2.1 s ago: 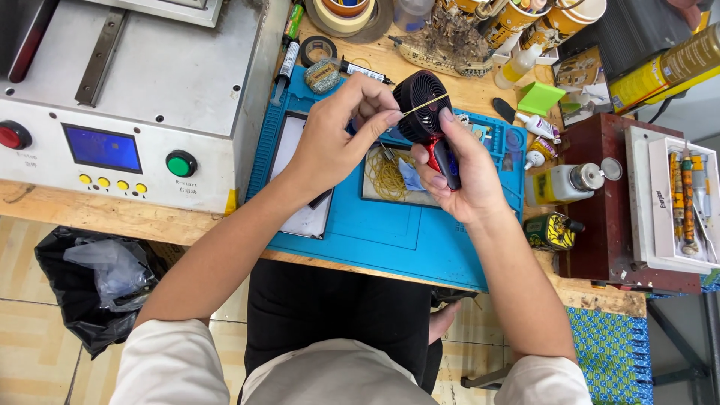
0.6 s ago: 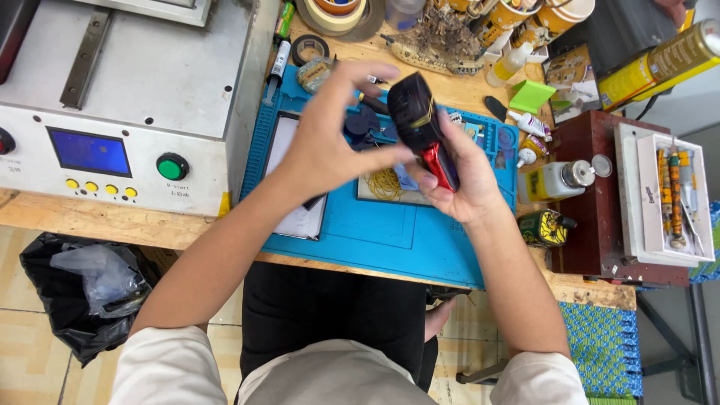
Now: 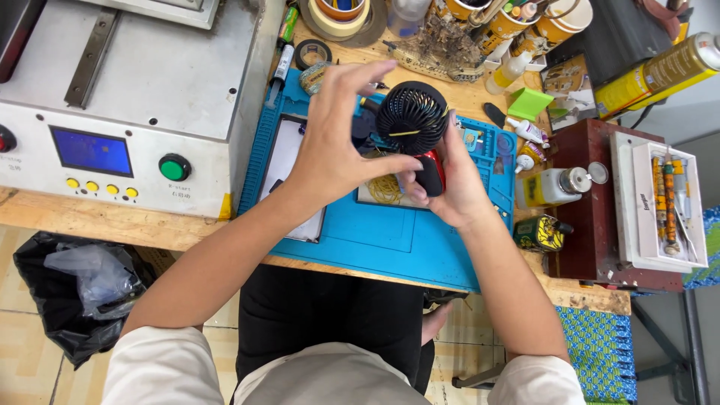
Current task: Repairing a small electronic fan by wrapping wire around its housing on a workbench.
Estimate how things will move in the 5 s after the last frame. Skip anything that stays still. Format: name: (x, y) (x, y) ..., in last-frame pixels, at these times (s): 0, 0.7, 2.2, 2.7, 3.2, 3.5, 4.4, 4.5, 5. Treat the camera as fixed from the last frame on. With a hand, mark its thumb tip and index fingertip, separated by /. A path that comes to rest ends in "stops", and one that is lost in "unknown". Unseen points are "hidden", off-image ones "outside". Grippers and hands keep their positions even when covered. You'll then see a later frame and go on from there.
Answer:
black and red handheld fan: (416, 133) (406, 106) (439, 109) (426, 118) (435, 107) (435, 100) (454, 101) stops
yellow rubber band: (405, 134) (407, 92) (446, 99) (428, 105) (443, 105) (443, 93) (462, 87) stops
left hand: (420, 164)/(392, 69) (394, 109)/(383, 59) (281, 354)/(241, 344) (434, 68)/(408, 83) (416, 101)/(412, 100) (408, 99)/(405, 100) (421, 104)/(420, 91) (421, 103)/(419, 92) (416, 98)/(418, 92)
right hand: (451, 115)/(396, 139) (402, 141)/(439, 81) (412, 134)/(428, 119) (400, 147)/(410, 130) (410, 134)/(428, 117) (421, 130)/(431, 122) (443, 125)/(426, 121) (444, 126)/(423, 127) (438, 131)/(423, 122)

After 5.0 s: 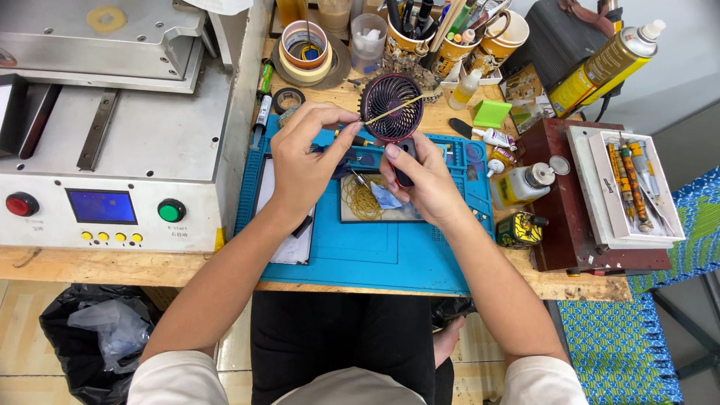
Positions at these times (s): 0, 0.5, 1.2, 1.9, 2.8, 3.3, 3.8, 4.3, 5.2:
black and red handheld fan: (394, 121) (396, 121) (394, 122) (392, 121) (382, 128) (381, 128) (378, 135) (375, 151) (383, 148)
yellow rubber band: (393, 109) (396, 110) (394, 112) (391, 111) (383, 122) (383, 122) (380, 119) (382, 132) (384, 141)
left hand: (358, 121)/(358, 115) (361, 124)/(366, 116) (360, 123)/(363, 117) (328, 115)/(336, 122) (364, 125)/(359, 122) (361, 123)/(357, 124) (354, 121)/(351, 122) (360, 125)/(354, 127) (373, 135)/(371, 132)
right hand: (389, 146)/(378, 141) (386, 149)/(382, 137) (382, 151)/(379, 137) (383, 149)/(386, 139) (376, 154)/(386, 142) (377, 153)/(386, 140) (386, 151)/(363, 160) (402, 141)/(366, 133) (391, 144)/(380, 124)

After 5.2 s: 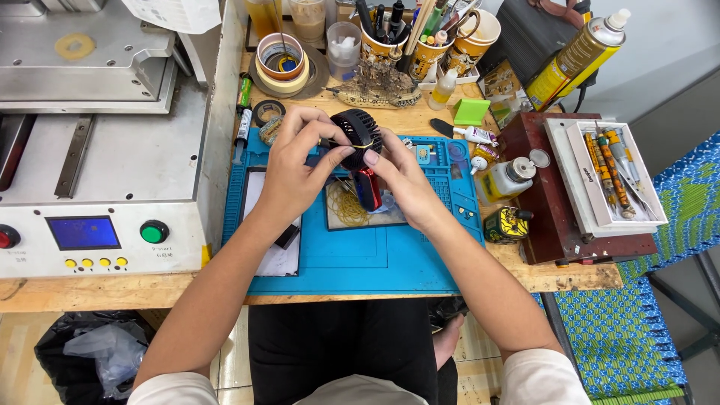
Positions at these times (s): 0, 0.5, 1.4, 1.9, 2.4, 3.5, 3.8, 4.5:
black and red handheld fan: (361, 153) (361, 145) (367, 139) (357, 148) (369, 137) (371, 137) (358, 141) (352, 147)
yellow rubber band: (360, 146) (358, 139) (363, 129) (359, 136) (369, 128) (367, 139) (364, 145) (349, 155)
left hand: (349, 141)/(346, 138) (337, 137)/(336, 137) (358, 148)/(349, 140) (347, 141)/(343, 169) (350, 141)/(355, 137) (366, 161)/(329, 90) (362, 163)/(342, 96) (346, 143)/(338, 95)
right hand: (369, 149)/(358, 129) (348, 174)/(356, 133) (357, 165)/(360, 140) (349, 174)/(354, 141) (357, 164)/(364, 133) (354, 165)/(381, 107) (348, 179)/(373, 109) (347, 192)/(355, 146)

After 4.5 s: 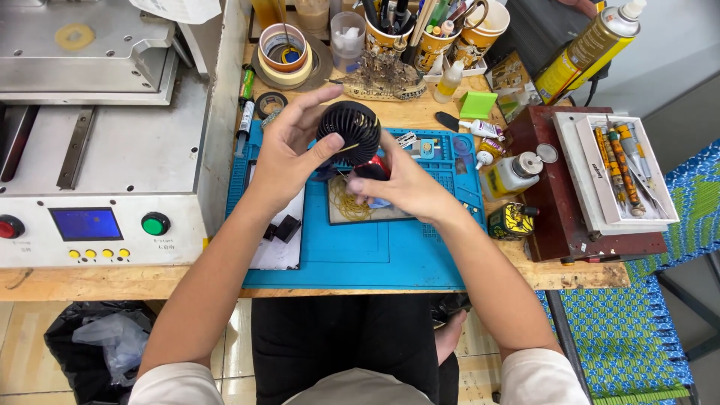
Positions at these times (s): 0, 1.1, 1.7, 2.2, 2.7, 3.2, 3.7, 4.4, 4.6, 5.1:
black and red handheld fan: (352, 139) (362, 148) (350, 152) (356, 176) (324, 135) (313, 126) (349, 146) (337, 145) (328, 136) (317, 140)
yellow rubber band: (349, 147) (372, 144) (358, 141) (373, 172) (338, 137) (320, 130) (336, 157) (339, 135) (330, 109) (313, 124)
small light blue cloth: (378, 204) (378, 204) (378, 204) (378, 204) (378, 204) (364, 192) (415, 142) (409, 125) (397, 130) (348, 183)
left hand: (346, 136)/(338, 86) (354, 157)/(353, 103) (361, 160)/(345, 108) (386, 211)/(363, 137) (357, 159)/(314, 93) (342, 137)/(306, 86) (374, 179)/(350, 100) (350, 148)/(339, 96) (312, 113)/(332, 98) (337, 129)/(306, 109)
right hand: (347, 186)/(356, 139) (347, 178)/(359, 161) (342, 191)/(352, 188) (341, 177)/(346, 144) (355, 190)/(356, 134) (367, 193)/(372, 190) (406, 139)/(415, 129) (424, 122)/(408, 107) (408, 127)/(398, 110) (345, 189)/(346, 179)

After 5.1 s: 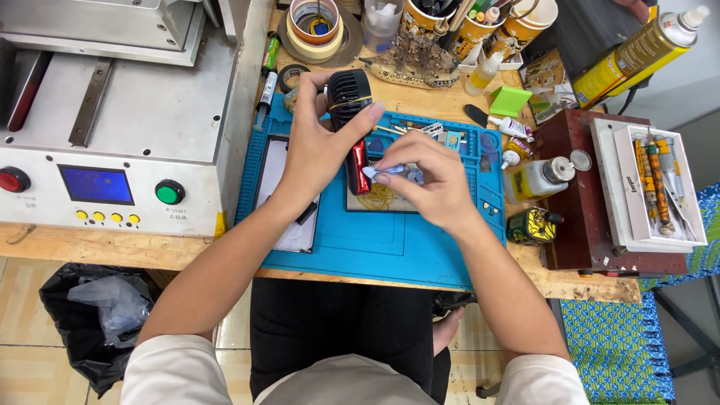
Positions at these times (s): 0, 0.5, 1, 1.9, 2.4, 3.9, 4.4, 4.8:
black and red handheld fan: (353, 121) (362, 129) (352, 116) (327, 110) (360, 136) (350, 92) (402, 139) (401, 145)
yellow rubber band: (351, 104) (362, 115) (351, 104) (328, 79) (370, 110) (330, 77) hidden hidden
small light blue cloth: (385, 171) (382, 163) (378, 174) (366, 185) (382, 161) (406, 130) (417, 131) (416, 128)
left hand: (378, 112)/(345, 86) (389, 120)/(344, 87) (375, 107)/(333, 87) (292, 62)/(344, 70) (339, 77)/(386, 90) (355, 77)/(305, 51) (409, 172)/(403, 127) (406, 174)/(403, 138)
right hand: (377, 177)/(379, 167) (370, 168)/(368, 159) (371, 178)/(368, 171) (363, 191)/(366, 179) (370, 167)/(375, 157) (412, 125)/(413, 118) stops

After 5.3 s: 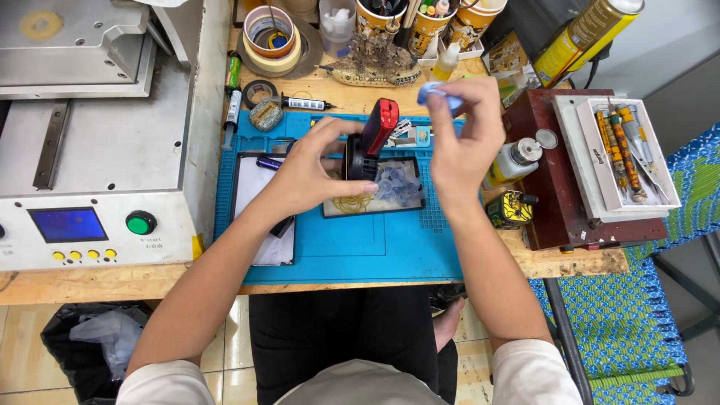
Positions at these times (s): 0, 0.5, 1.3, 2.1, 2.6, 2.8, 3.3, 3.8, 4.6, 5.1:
black and red handheld fan: (368, 146) (361, 143) (324, 113) (353, 139) (359, 146) (358, 150) (355, 115) (324, 119) (344, 134) (342, 139)
yellow rubber band: hidden (339, 155) hidden hidden hidden hidden (316, 107) (332, 125) (354, 144) (368, 155)
small light blue cloth: (436, 96) (402, 124) (367, 174) (354, 195) stops
left hand: (372, 188)/(367, 131) (368, 179)/(366, 123) (346, 139)/(313, 83) (348, 155)/(351, 113) (364, 167)/(364, 120) (364, 170)/(366, 123) (339, 144)/(279, 76) (343, 146)/(283, 71) (355, 169)/(326, 97) (330, 170)/(307, 84)
right hand: (434, 91)/(431, 91) (401, 116)/(388, 106) (351, 161)/(366, 171) (354, 183)/(359, 138) (349, 184)/(356, 137) (346, 186)/(355, 139) (394, 147)/(407, 103) (341, 174)/(344, 150) (349, 171)/(341, 135) (351, 172)/(347, 155)

